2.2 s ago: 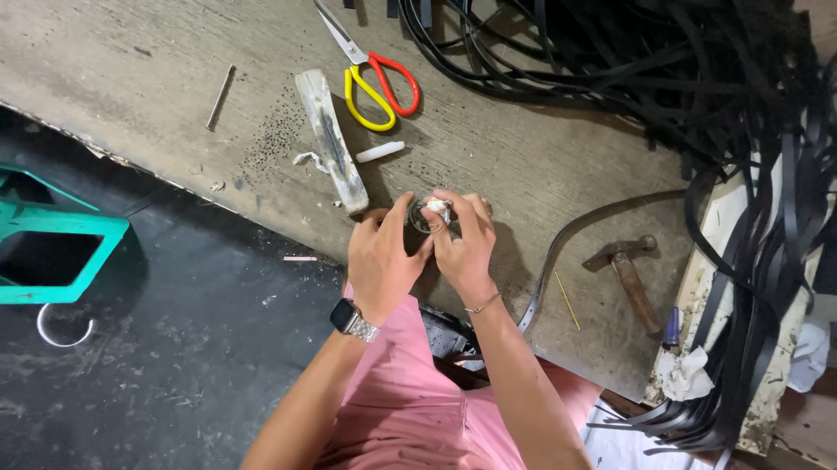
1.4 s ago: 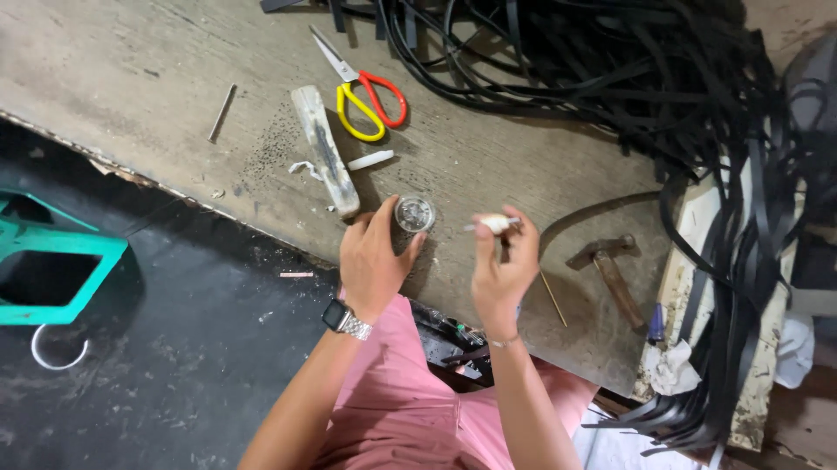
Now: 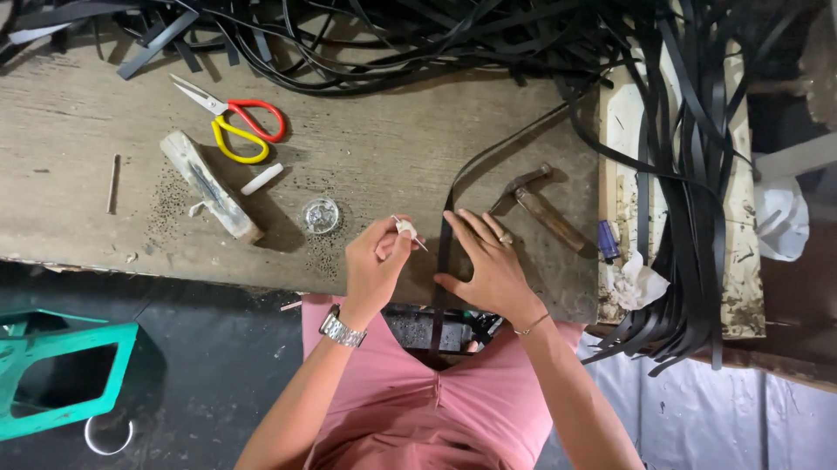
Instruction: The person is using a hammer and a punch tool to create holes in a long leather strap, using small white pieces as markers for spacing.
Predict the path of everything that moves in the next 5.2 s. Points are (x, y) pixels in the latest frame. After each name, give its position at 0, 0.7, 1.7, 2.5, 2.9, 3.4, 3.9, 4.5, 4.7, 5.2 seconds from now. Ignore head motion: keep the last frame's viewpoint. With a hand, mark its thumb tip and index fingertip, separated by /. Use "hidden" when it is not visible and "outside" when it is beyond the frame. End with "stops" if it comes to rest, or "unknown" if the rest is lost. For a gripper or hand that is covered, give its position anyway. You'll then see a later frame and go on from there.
metal punch with white wrapped grip: (407, 230) (427, 212) (446, 223) (447, 235) (448, 237) (447, 230) (418, 207) (422, 212) (428, 218) (437, 223)
hammer with wooden handle: (538, 205) (538, 205) (538, 205) (497, 245) (493, 247) (537, 207) stops
left hand: (404, 232)/(408, 222) (421, 212)/(433, 204) (446, 234)/(451, 217) (449, 236)/(455, 221) (449, 238)/(461, 221) (448, 234)/(455, 217) (407, 207)/(423, 199) (418, 211)/(430, 201) (425, 219)/(435, 207) (434, 226)/(440, 210)
right hand: (435, 280)/(448, 217) (426, 290)/(443, 219) (478, 253)/(474, 215) (485, 267)/(502, 254) (482, 269)/(506, 250) (506, 232)/(521, 197) (442, 274)/(448, 222) (427, 277)/(439, 229) (431, 281)/(444, 224) (431, 284)/(443, 225)

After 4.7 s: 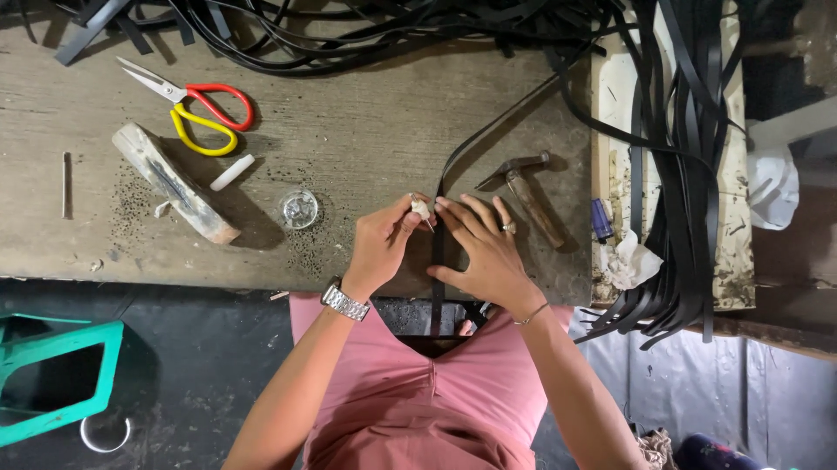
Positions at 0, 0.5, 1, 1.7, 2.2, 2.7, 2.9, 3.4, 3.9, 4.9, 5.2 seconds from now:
metal punch with white wrapped grip: (420, 209) (437, 215) (443, 218) (446, 235) (445, 242) (444, 248) (438, 247) (396, 210) (413, 223) (429, 247) (435, 258)
hammer with wooden handle: (527, 195) (527, 195) (527, 195) (538, 199) (544, 257) (543, 206) (542, 213) stops
long black leather strap: (449, 163) (453, 165) (453, 165) (453, 165) (453, 165) (453, 165) (453, 165) (453, 165) (453, 165) (476, 162) (495, 171)
left hand: (416, 211)/(427, 197) (427, 217)/(432, 199) (431, 220)/(435, 201) (438, 230)/(451, 212) (440, 231)/(455, 215) (440, 233)/(458, 217) (440, 235)/(456, 217) (387, 196)/(404, 184) (417, 217)/(407, 208) (465, 214)/(464, 210) (485, 208)/(488, 195)
right hand: (426, 273)/(437, 213) (426, 277)/(436, 214) (425, 276)/(437, 215) (531, 215)/(545, 208) (537, 276)/(539, 270) (537, 221)/(556, 205) (493, 232)/(503, 201) (454, 250)/(439, 225) (440, 223)/(449, 204) (498, 216)/(480, 195) (514, 291)/(493, 291)

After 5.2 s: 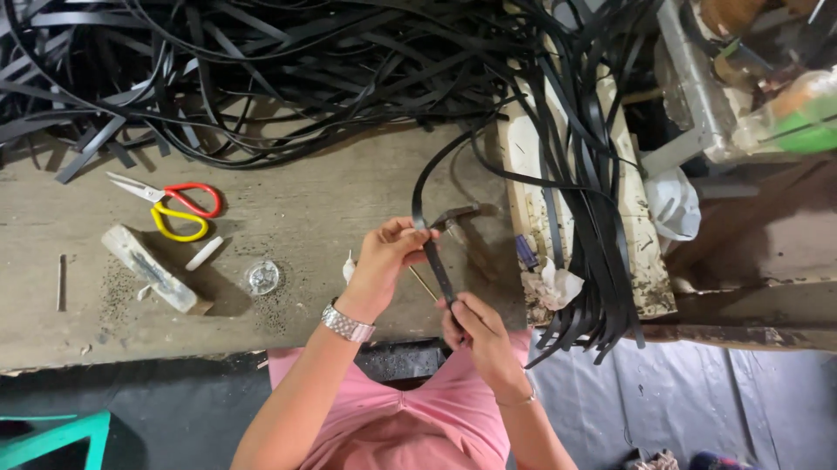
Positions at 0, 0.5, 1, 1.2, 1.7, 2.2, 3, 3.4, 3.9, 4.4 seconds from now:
metal punch with white wrapped grip: (349, 269) (349, 269) (349, 269) (349, 269) (350, 263) (351, 260) (371, 250) (369, 254) (345, 261) (338, 252)
long black leather strap: (418, 202) (378, 201) (342, 160) outside hidden hidden hidden hidden hidden hidden
left hand: (421, 235)/(423, 224) (337, 174)/(347, 164) (192, 103)/(193, 99) outside (420, 217)/(413, 231) (426, 266)/(421, 272) (390, 291)/(400, 284) (371, 259)/(369, 262) (346, 258)/(351, 259) (340, 244)/(323, 240)
right hand: (458, 305)/(440, 308) (524, 302)/(514, 297) (529, 204)/(524, 201) (489, 32)/(491, 6) (364, 289)/(376, 255) (381, 275)/(380, 246) (389, 261)/(392, 253) (387, 262)/(389, 259) (559, 300)/(563, 294) (591, 331)/(608, 324)

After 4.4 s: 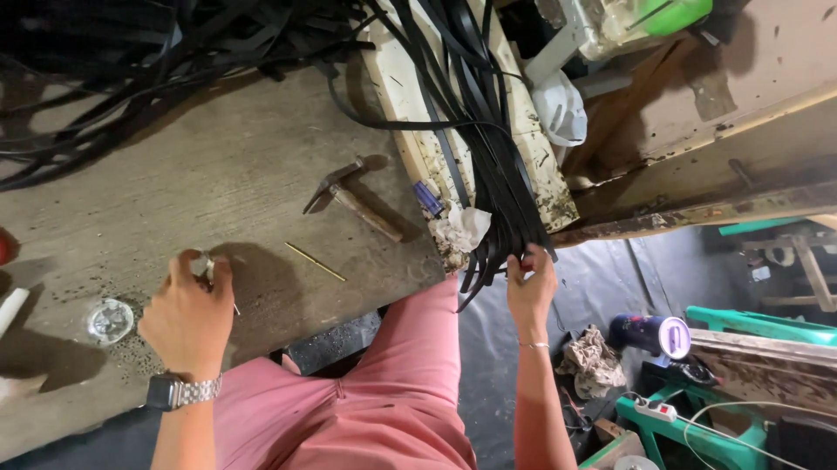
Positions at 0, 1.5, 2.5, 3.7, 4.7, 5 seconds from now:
metal punch with white wrapped grip: (211, 270) (221, 267) (233, 254) (246, 256) (269, 269) (276, 271)
hammer with wooden handle: (354, 202) (354, 202) (354, 202) (354, 202) (326, 252) (283, 289)
left hand: (215, 256)/(192, 257) (303, 317)/(310, 315) (234, 256)/(234, 242) (258, 255)/(249, 237) (281, 269)/(273, 252) (284, 269)/(279, 254)
right hand: (513, 261)/(527, 250) (271, 245)/(241, 228) (283, 312)/(266, 248) (284, 304)/(268, 246) (345, 258)/(368, 259) (327, 290)/(346, 275)

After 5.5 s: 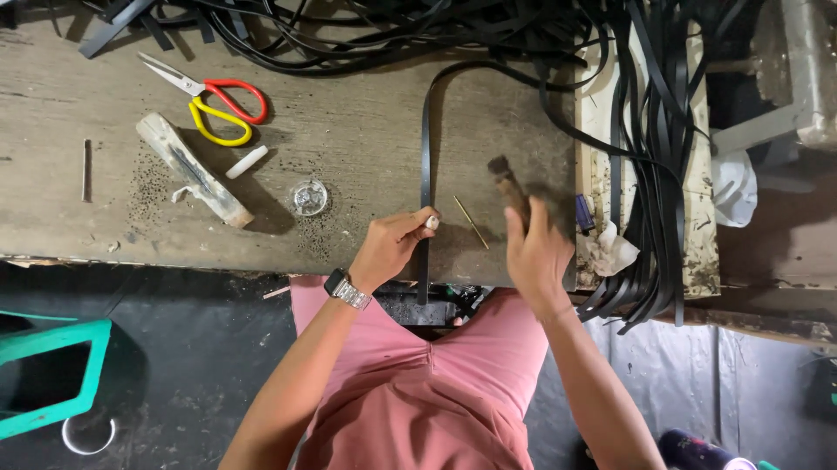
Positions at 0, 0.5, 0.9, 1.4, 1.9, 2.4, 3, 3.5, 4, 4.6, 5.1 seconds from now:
metal punch with white wrapped grip: (432, 223) (426, 219) (412, 203) (416, 205) (420, 206) (428, 215) (432, 220) (431, 222) (430, 221) (411, 199) (418, 201)
hammer with wooden handle: (514, 196) (524, 181) (524, 181) (524, 181) (524, 181) (524, 181) (493, 218) (476, 225) (515, 183) stops
left hand: (432, 226)/(437, 209) (429, 222)/(431, 205) (415, 208)/(411, 188) (422, 211)/(421, 193) (423, 212)/(422, 194) (431, 221)/(435, 203) (429, 224)/(436, 208) (431, 226)/(438, 211) (432, 225)/(438, 210) (413, 203)/(405, 182) (424, 210)/(419, 188)
right hand: (508, 213)/(525, 203) (418, 251)/(425, 205) (417, 259)/(425, 214) (418, 260)/(425, 212) (418, 261)/(427, 210) (504, 214)/(510, 184) (489, 245)/(505, 250) (469, 256)/(488, 248) (495, 209)/(504, 183) (416, 257)/(425, 210) (415, 258)/(426, 208)

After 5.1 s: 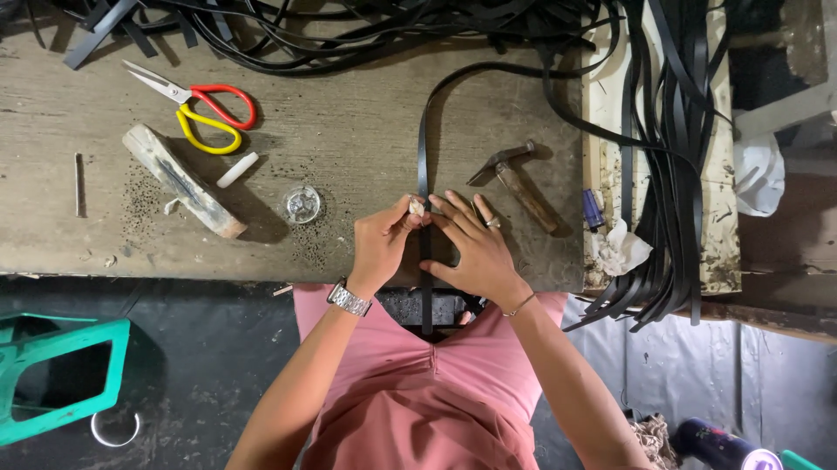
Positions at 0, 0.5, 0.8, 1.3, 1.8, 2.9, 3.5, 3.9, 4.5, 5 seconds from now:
metal punch with white wrapped grip: (417, 208) (419, 210) (423, 217) (428, 219) (432, 228) (424, 221) (412, 206) (416, 209) (421, 213) (429, 220)
hammer with wooden handle: (518, 185) (518, 185) (518, 185) (518, 181) (482, 236) (522, 187) stops
left hand: (424, 216)/(418, 193) (422, 217)/(419, 195) (426, 221)/(423, 200) (432, 225)/(437, 207) (431, 228)/(440, 215) (427, 223)/(429, 204) (415, 210)/(417, 192) (420, 212)/(422, 196) (425, 217)/(426, 200) (429, 224)/(436, 205)
right hand: (417, 264)/(427, 213) (418, 267)/(429, 214) (420, 265)/(431, 214) (521, 201)/(536, 188) (477, 257)/(498, 256) (421, 258)/(431, 213) (417, 264)/(429, 224) (418, 265)/(428, 220) (428, 257)/(444, 213) (522, 211)/(538, 201)

